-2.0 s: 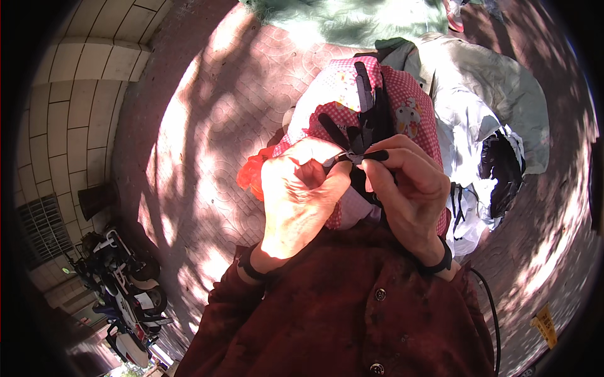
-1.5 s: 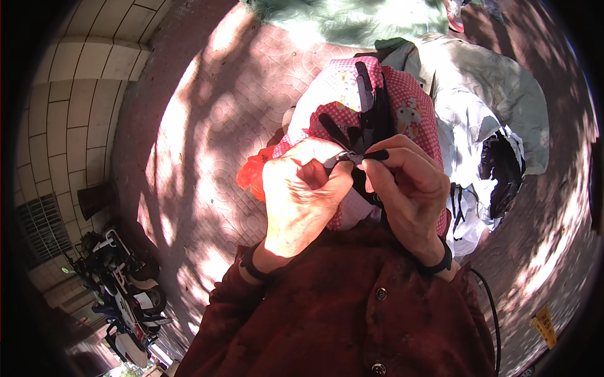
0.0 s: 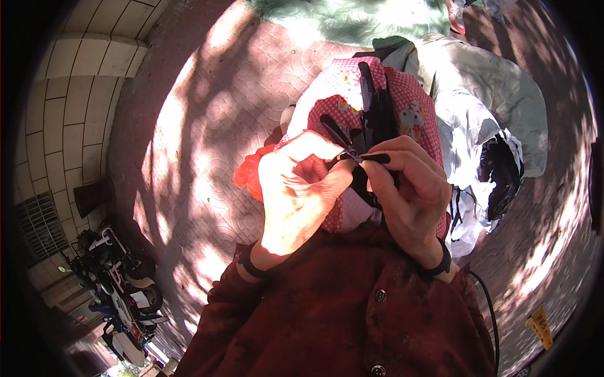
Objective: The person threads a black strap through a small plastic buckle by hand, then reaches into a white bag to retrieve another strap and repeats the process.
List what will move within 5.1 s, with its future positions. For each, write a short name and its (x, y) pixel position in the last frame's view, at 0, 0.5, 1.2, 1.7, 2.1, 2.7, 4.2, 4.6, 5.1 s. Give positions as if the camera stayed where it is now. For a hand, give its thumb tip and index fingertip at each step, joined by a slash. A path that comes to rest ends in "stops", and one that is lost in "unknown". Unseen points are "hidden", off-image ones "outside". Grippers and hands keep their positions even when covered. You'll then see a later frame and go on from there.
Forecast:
black strap: (358, 158) (360, 154) (360, 163) (361, 164) (370, 156) (370, 154) (363, 151) stops
small buckle: (349, 155) (356, 152) (356, 159) (356, 163) (361, 155) stops
left hand: (346, 164)/(341, 158) (355, 161)/(349, 155) (353, 169)/(349, 160) (352, 173)/(350, 160) (350, 169)/(350, 155) (356, 167)/(354, 158) (359, 156)/(357, 153) (355, 158)/(352, 155) (356, 160)/(352, 153)
right hand: (370, 167)/(377, 165) (370, 174)/(373, 159) (372, 187)/(379, 167) (367, 186)/(377, 176) (379, 169)/(375, 166) (380, 164)/(378, 162) (384, 155)/(380, 152) (381, 157)/(377, 153) (376, 163)/(382, 159)

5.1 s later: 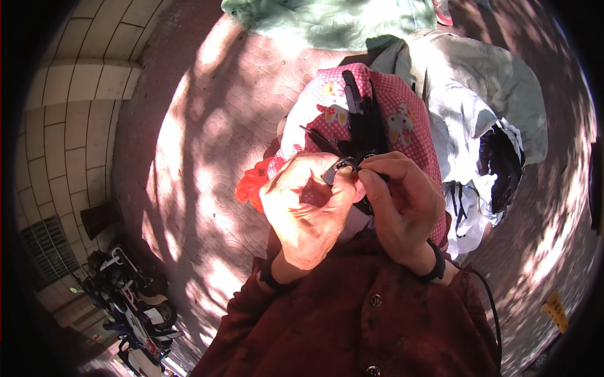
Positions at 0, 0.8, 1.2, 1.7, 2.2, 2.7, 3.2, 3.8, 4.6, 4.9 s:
black strap: (346, 164) (338, 169) (339, 170) (338, 172) (346, 163) (346, 158) (347, 173) (344, 168) (339, 203) (336, 208)
small buckle: (345, 165) (335, 169) (336, 172) (337, 173) (343, 168) (346, 162) (349, 168) (347, 166) (350, 198) (352, 206)
left hand: (345, 173)/(339, 168) (335, 178)/(328, 171) (332, 182)/(332, 172) (334, 189)/(335, 181) (331, 182)/(335, 173) (336, 179)/(341, 171) (346, 188)/(348, 173) (342, 189)/(346, 177) (348, 211)/(350, 198) (348, 218)/(350, 207)
right hand: (363, 175)/(369, 171) (350, 201)/(354, 183) (350, 203)/(356, 186) (349, 204)/(357, 185) (351, 202)/(357, 183) (358, 199)/(364, 179) (360, 197)/(369, 176) (357, 200)/(364, 176) (365, 202)/(361, 186) (367, 207)/(362, 197)

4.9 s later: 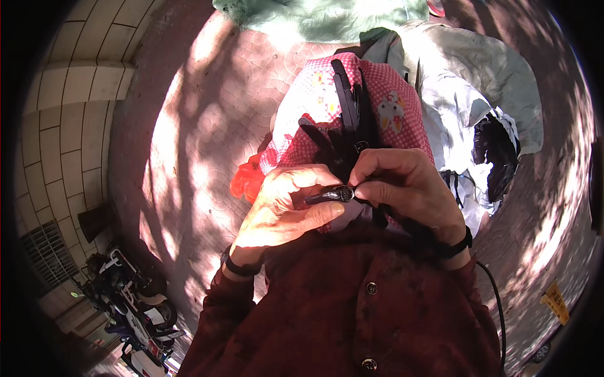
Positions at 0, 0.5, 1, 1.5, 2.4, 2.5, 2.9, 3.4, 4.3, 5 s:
black strap: (328, 195) (329, 203) (342, 201) (344, 192) (338, 168) (338, 167) (349, 157) (342, 143) (348, 154) (339, 152)
small buckle: (344, 193) (342, 206) (344, 202) (365, 193) (349, 177) (349, 177) (355, 165) (349, 160) (348, 167) (344, 167)
left hand: (341, 205)/(342, 194) (334, 216)/(336, 203) (334, 210)/(336, 199) (316, 189)/(314, 186) (325, 159)/(334, 164) (328, 165)/(338, 167) (348, 182)/(350, 168) (344, 169)/(341, 156) (346, 176)/(346, 170) (345, 173)/(342, 175)
right hand: (360, 193)/(354, 183) (354, 208)/(350, 203) (353, 206)/(353, 205) (360, 196)/(366, 202) (354, 183)/(345, 203) (356, 178)/(346, 201) (360, 169)/(355, 185) (360, 179)/(362, 169) (364, 162)/(361, 170) (356, 162)/(356, 157)

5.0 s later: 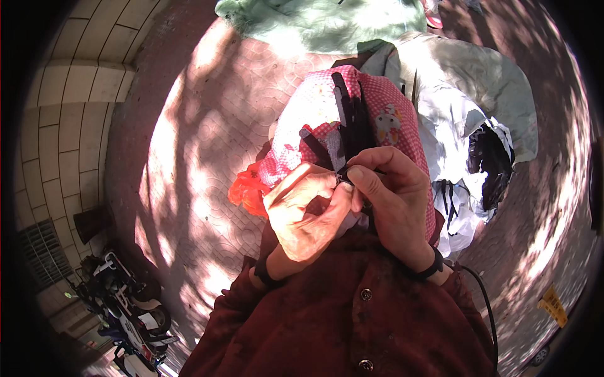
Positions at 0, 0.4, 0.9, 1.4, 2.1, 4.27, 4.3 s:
black strap: (339, 162) (342, 168) (341, 166) (340, 169) (328, 178) (487, 188) (485, 186)
left hand: (344, 183)/(341, 184) (344, 182)/(341, 181) (341, 185)/(339, 180) (344, 191)/(339, 188) (346, 202)/(341, 202) (317, 157)/(329, 157) (312, 157)/(324, 155)
right hand: (355, 173)/(354, 168) (355, 171)/(356, 171) (356, 185)/(357, 172) (353, 192)/(358, 185) (350, 193)/(347, 175) (499, 183)/(497, 181) (494, 186)/(495, 182)

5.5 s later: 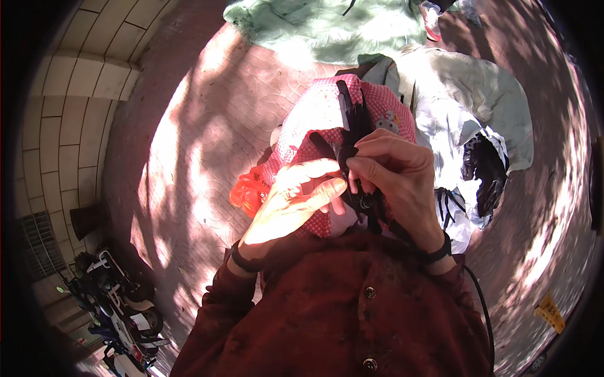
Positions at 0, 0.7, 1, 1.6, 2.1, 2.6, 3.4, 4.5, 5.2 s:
black strap: (347, 160) (337, 165) (341, 183) (379, 205) (398, 179) (378, 172) (371, 183) (365, 180) (359, 193)
small buckle: hidden hidden hidden (361, 159) (359, 162) (357, 165) (358, 175) (355, 172) (353, 180)
left hand: (344, 185)/(351, 177) (337, 171)/(334, 143) (339, 174)/(342, 162) (352, 168)/(354, 152) (353, 168)/(357, 152) (348, 167)/(353, 156) (346, 184)/(356, 167) (341, 180)/(346, 162) (348, 188)/(349, 174)
right hand: (354, 164)/(352, 160) (348, 167)/(345, 154) (348, 191)/(353, 179) (379, 206)/(384, 195) (398, 181)/(401, 175) (389, 181)/(387, 173) (384, 189)/(381, 182) (378, 186)/(376, 183) (364, 199)/(367, 193)

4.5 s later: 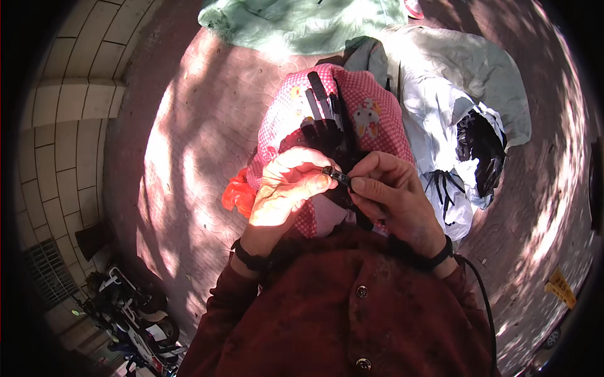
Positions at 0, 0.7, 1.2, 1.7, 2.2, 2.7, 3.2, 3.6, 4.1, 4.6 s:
black strap: (343, 179) (340, 191) (359, 190) (356, 208) (343, 258) (340, 267) (337, 254) (327, 211) (325, 204) (332, 202)
small buckle: (330, 172) (332, 180) (341, 184) (336, 221) (330, 257) (328, 266) (327, 254) (335, 224) (334, 212) (332, 203)
left hand: (318, 181)/(322, 161) (328, 187)/(328, 173) (335, 188)/(333, 178) (337, 199)/(329, 196) (324, 244)/(311, 264) (320, 254)/(310, 275) (317, 242)/(309, 262) (308, 215)/(316, 200) (325, 210)/(327, 197) (322, 205)/(324, 191)
right hand: (358, 184)/(356, 181) (346, 198)/(349, 191) (338, 195)/(353, 176) (338, 213)/(346, 198) (326, 268)/(330, 253) (330, 277)/(335, 263) (331, 267)/(333, 253) (346, 220)/(332, 218) (344, 218)/(343, 204) (337, 212)/(342, 194)

